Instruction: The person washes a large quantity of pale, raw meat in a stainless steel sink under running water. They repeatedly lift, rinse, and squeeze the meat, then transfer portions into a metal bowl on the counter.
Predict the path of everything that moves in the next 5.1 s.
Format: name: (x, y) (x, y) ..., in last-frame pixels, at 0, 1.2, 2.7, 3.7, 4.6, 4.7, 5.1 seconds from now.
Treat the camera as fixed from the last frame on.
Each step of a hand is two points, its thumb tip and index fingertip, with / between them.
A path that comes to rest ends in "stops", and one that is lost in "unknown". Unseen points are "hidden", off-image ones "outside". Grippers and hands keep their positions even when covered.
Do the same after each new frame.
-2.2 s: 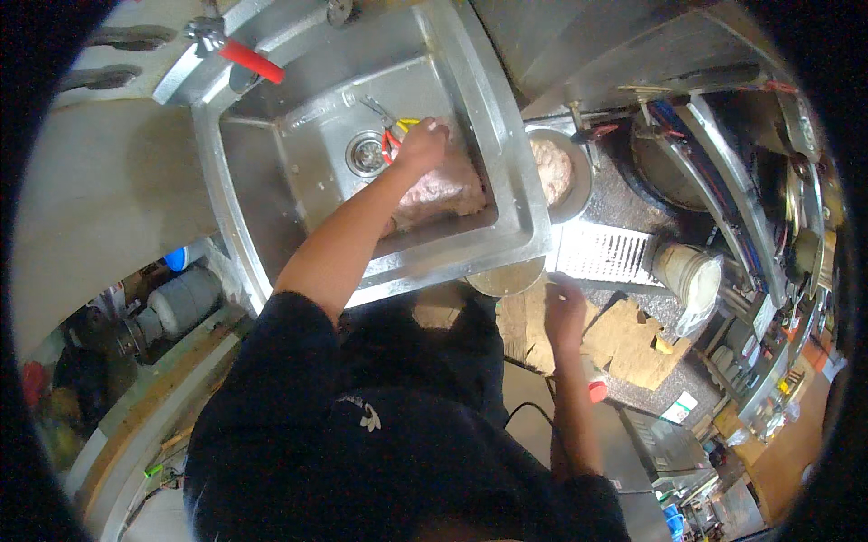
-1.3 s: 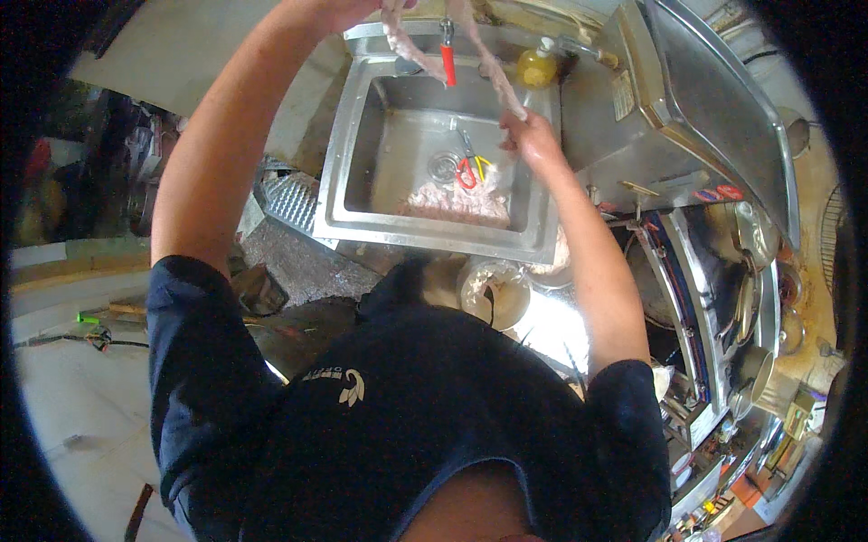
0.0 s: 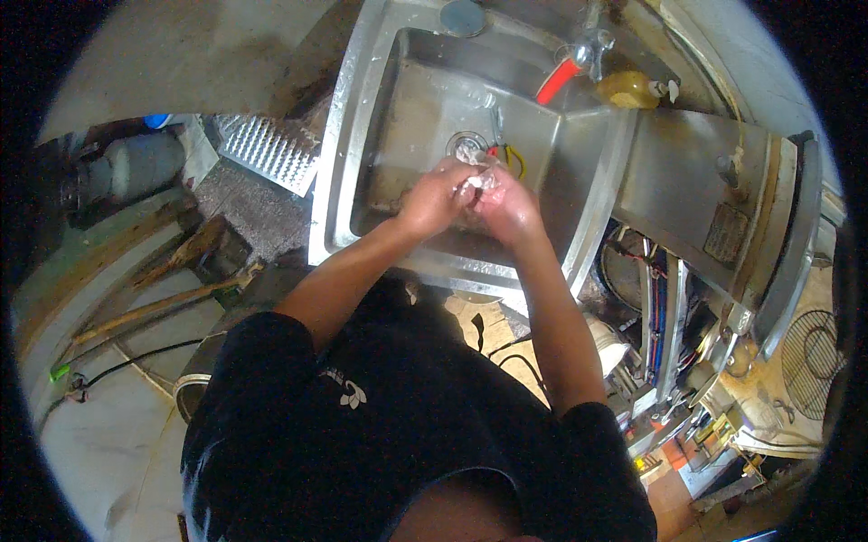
pale raw intestine strand: (473, 179) (493, 162) (477, 156) (492, 148) (487, 176) (487, 163) (481, 149)
left hand: (473, 189)/(479, 172) (480, 149)/(484, 150) (470, 135)/(494, 142) (481, 123)/(495, 131) (481, 138)/(486, 139) (476, 134)/(484, 137) (474, 130)/(487, 141)
right hand: (496, 164)/(475, 161) (508, 156)/(504, 146) (505, 171)/(513, 158) (513, 177)/(506, 174) (505, 177)/(503, 176) (496, 176)/(493, 173) (499, 158)/(486, 160)

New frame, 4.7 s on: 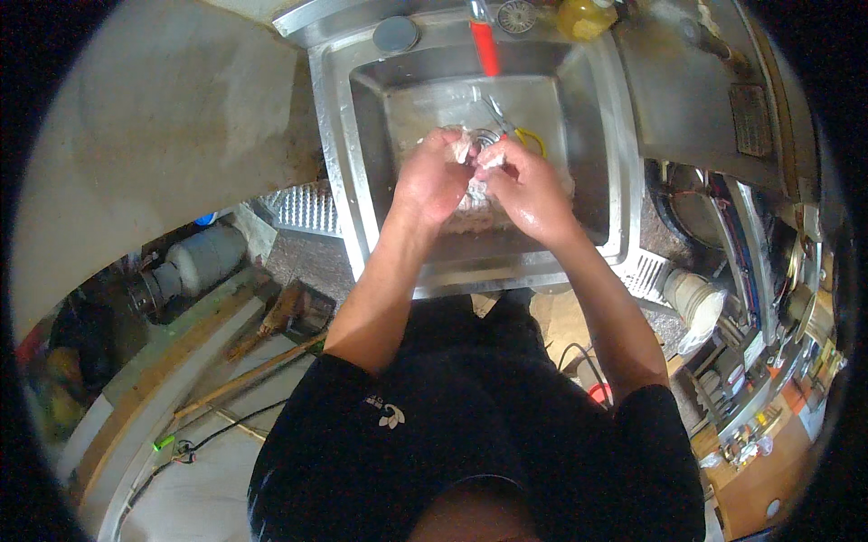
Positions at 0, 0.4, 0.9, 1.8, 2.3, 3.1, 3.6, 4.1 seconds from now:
pale raw intestine strand: (473, 157) (460, 147) (465, 155) (451, 161) (473, 159) (479, 164) (500, 166) (547, 246)
left hand: (453, 135)/(462, 134) (447, 132)/(464, 136) (443, 137)/(457, 134) (438, 145)/(459, 145) (476, 157)/(490, 148) (472, 146)/(501, 139) (502, 169)/(516, 164) (510, 153)/(510, 155)
right hand: (484, 167)/(482, 165) (477, 148)/(466, 155) (481, 157)/(475, 161) (474, 174)/(471, 159) (520, 157)/(514, 142) (510, 196)/(512, 182) (514, 199)/(521, 186) (568, 266)/(560, 258)

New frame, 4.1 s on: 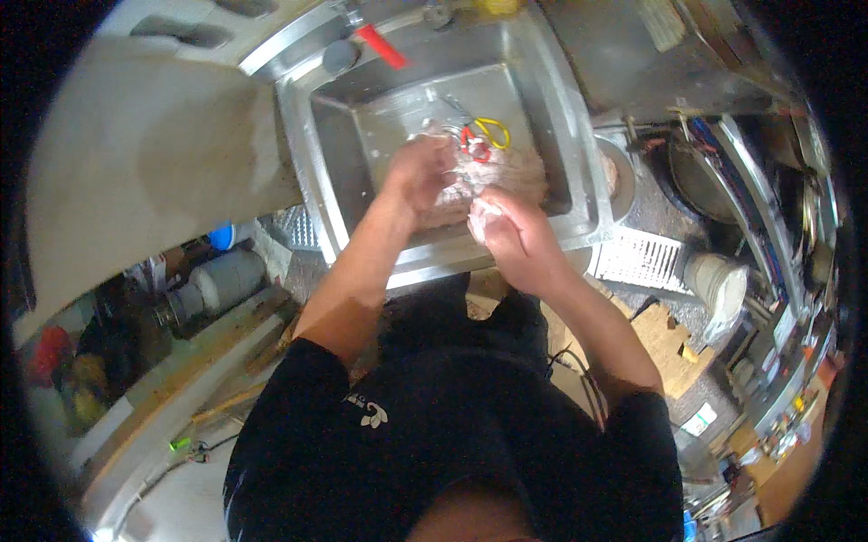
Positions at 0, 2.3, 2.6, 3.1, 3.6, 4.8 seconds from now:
pale raw intestine strand: (480, 214) (416, 107) (438, 147) (438, 125) (431, 145) (476, 149)
left hand: (442, 136)/(444, 138) (392, 125)/(407, 116) (408, 154)/(425, 144) (419, 144)/(433, 129) (415, 147)/(423, 133) (460, 141)/(458, 130)
right hand: (483, 222)/(477, 217) (391, 104)/(394, 109) (397, 121)/(398, 131) (393, 111)/(390, 117) (418, 145)/(431, 138) (500, 148)/(506, 147)

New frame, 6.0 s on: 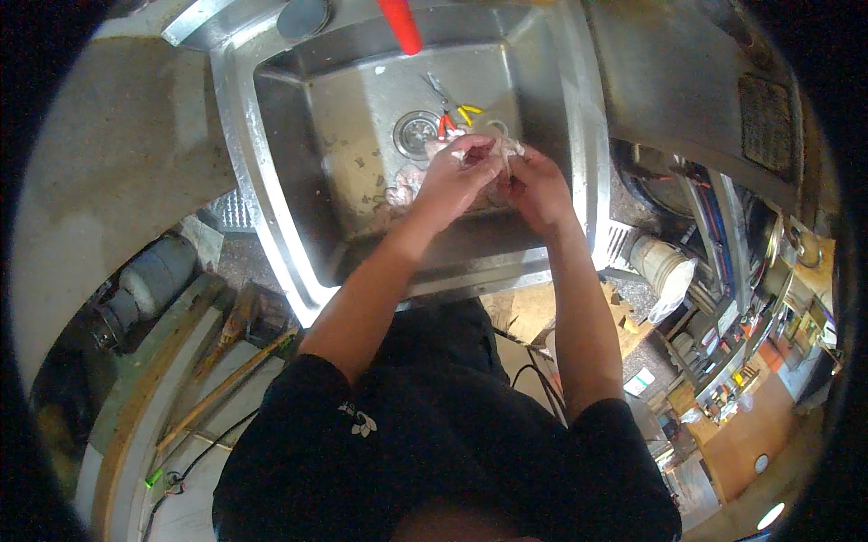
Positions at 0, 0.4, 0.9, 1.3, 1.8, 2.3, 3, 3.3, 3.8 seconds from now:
pale raw intestine strand: (503, 149) (502, 146) (494, 140) (495, 140) (508, 146) (513, 144) (494, 134) (505, 137) (493, 104)
left hand: (495, 160)/(495, 147) (479, 135)/(488, 135) (482, 128)/(496, 135) (483, 140)/(486, 152) (494, 144)/(491, 143) (499, 140)/(503, 120) (492, 137)/(491, 132) (493, 136)/(496, 122) (488, 104)/(487, 97)
right hand: (510, 156)/(498, 151) (526, 152)/(512, 155) (506, 157)/(508, 133) (504, 145)/(506, 137) (524, 146)/(515, 143) (520, 147)/(524, 141) (508, 140)/(513, 132) (513, 140)/(523, 133) (500, 113)/(504, 106)

